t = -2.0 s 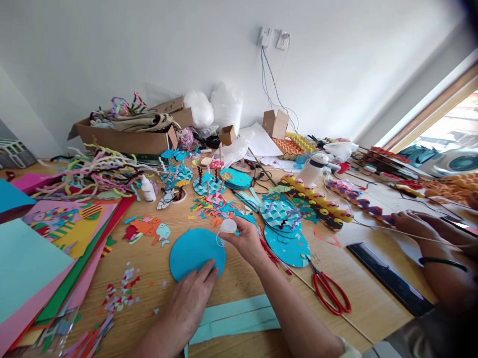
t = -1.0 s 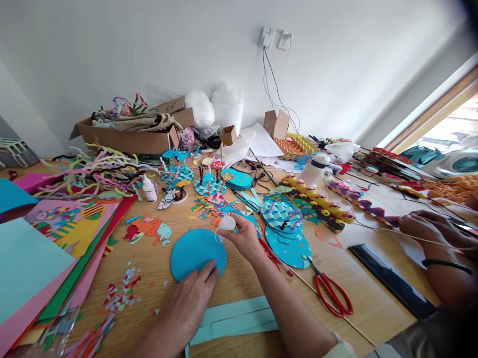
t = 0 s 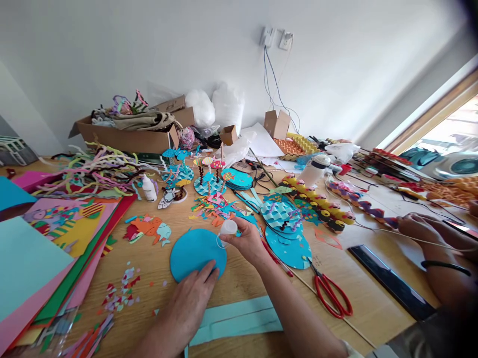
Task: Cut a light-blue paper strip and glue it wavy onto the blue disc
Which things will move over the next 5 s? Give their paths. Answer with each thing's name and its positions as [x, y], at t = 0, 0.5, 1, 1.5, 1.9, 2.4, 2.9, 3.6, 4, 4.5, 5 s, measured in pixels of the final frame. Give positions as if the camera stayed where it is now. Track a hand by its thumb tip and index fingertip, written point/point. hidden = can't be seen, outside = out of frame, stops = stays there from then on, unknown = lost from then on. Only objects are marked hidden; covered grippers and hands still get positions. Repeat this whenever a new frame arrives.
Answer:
small white glue bottle with yellow label: [228, 230] [225, 229] [227, 225] [230, 227] [225, 225] [227, 227] [225, 226] [224, 228] [166, 249] [156, 255] [156, 252]
left hand: [201, 284]/[218, 270] [199, 284]/[218, 270] [199, 285]/[218, 270] [200, 286]/[218, 271] [198, 286]/[218, 271] [199, 285]/[218, 270] [198, 286]/[218, 270] [200, 295]/[219, 275] [164, 314]/[191, 287] [174, 307]/[192, 287] [168, 312]/[190, 288]
right hand: [219, 234]/[225, 232] [217, 233]/[223, 231] [219, 231]/[223, 225] [222, 230]/[226, 230] [219, 229]/[224, 228] [219, 232]/[224, 229] [218, 231]/[222, 228] [216, 233]/[223, 228] [162, 254]/[172, 249] [157, 257]/[166, 253] [157, 254]/[168, 252]

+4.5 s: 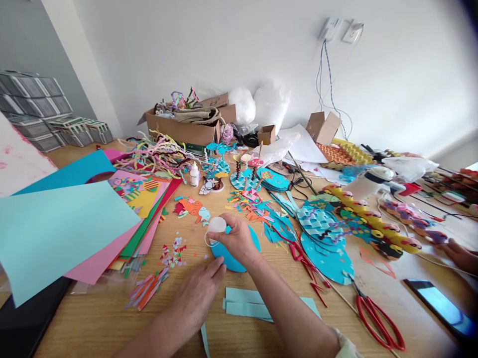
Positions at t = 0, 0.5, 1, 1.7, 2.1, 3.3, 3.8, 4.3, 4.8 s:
small white glue bottle with yellow label: [217, 228] [216, 226] [216, 230] [249, 218] [272, 232] [228, 193] [224, 190] stops
light-blue paper strip: [205, 340] [205, 340] [205, 340] [205, 340] [205, 340] [211, 283] [205, 292] [211, 293] [233, 259]
left hand: [211, 279]/[227, 268] [206, 281]/[225, 268] [207, 279]/[225, 267] [202, 282]/[227, 268] [201, 279]/[227, 264] [215, 276]/[228, 262] [214, 261]/[217, 254] [217, 244]/[213, 237] [207, 237]/[205, 229]
right hand: [207, 232]/[214, 231] [207, 230]/[215, 231] [206, 236]/[215, 233] [252, 213]/[252, 211] [281, 227]/[282, 226] [224, 204]/[226, 197] [218, 192]/[219, 191] [223, 284]/[212, 276] [281, 285]/[272, 269]

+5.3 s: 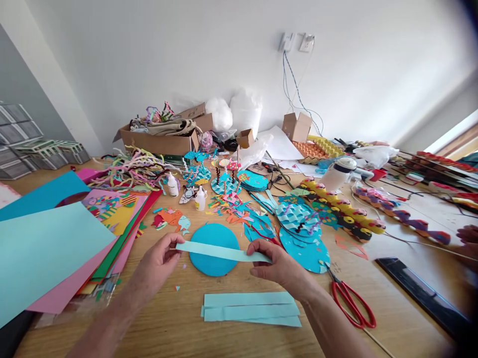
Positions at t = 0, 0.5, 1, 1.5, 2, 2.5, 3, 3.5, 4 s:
light-blue paper strip: [222, 253] [219, 240] [216, 244] [228, 272] [208, 244] stops
left hand: [181, 254]/[183, 245] [182, 250]/[185, 246] [180, 250]/[193, 251] [195, 265]/[213, 266] [165, 269]/[189, 259] [168, 270]/[189, 257] [176, 265]/[192, 253] [178, 265]/[194, 252] [181, 266]/[194, 253]
right hand: [250, 272]/[248, 257] [256, 232]/[251, 234] [249, 245]/[249, 240] [223, 265]/[224, 273] [203, 245]/[207, 247] stops

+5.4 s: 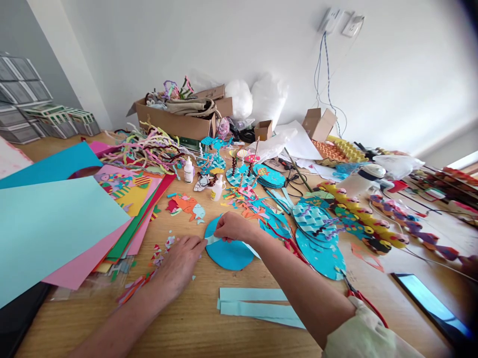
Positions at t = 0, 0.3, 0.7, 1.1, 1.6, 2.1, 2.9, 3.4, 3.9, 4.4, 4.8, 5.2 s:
light-blue paper strip: [239, 241] [239, 241] [239, 240] [230, 233] [235, 231] [242, 226] [239, 229] [238, 230] [239, 229] [238, 232] stops
left hand: [194, 255]/[209, 242] [196, 253]/[210, 243] [196, 251]/[210, 243] [190, 253]/[208, 244] [189, 255]/[209, 239] [247, 224]/[250, 219] [241, 226]/[244, 226] [242, 227]/[244, 230] [249, 226]/[248, 230] [250, 229]/[248, 232] stops
right hand: [219, 236]/[221, 240] [219, 236]/[221, 240] [217, 235]/[219, 240] [255, 248]/[242, 233] [268, 233]/[258, 229] [261, 231]/[249, 220] [265, 238]/[255, 231] [265, 238]/[254, 232] [265, 239]/[254, 232] [264, 237]/[252, 231] [263, 237]/[251, 232] [259, 238]/[249, 233]

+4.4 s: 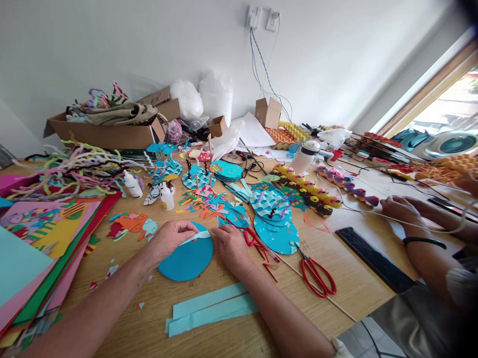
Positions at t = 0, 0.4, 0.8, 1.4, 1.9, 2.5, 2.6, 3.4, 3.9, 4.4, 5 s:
right hand: [220, 235]/[209, 232] [219, 235]/[208, 233] [215, 237]/[206, 235] [214, 238]/[207, 237] stops

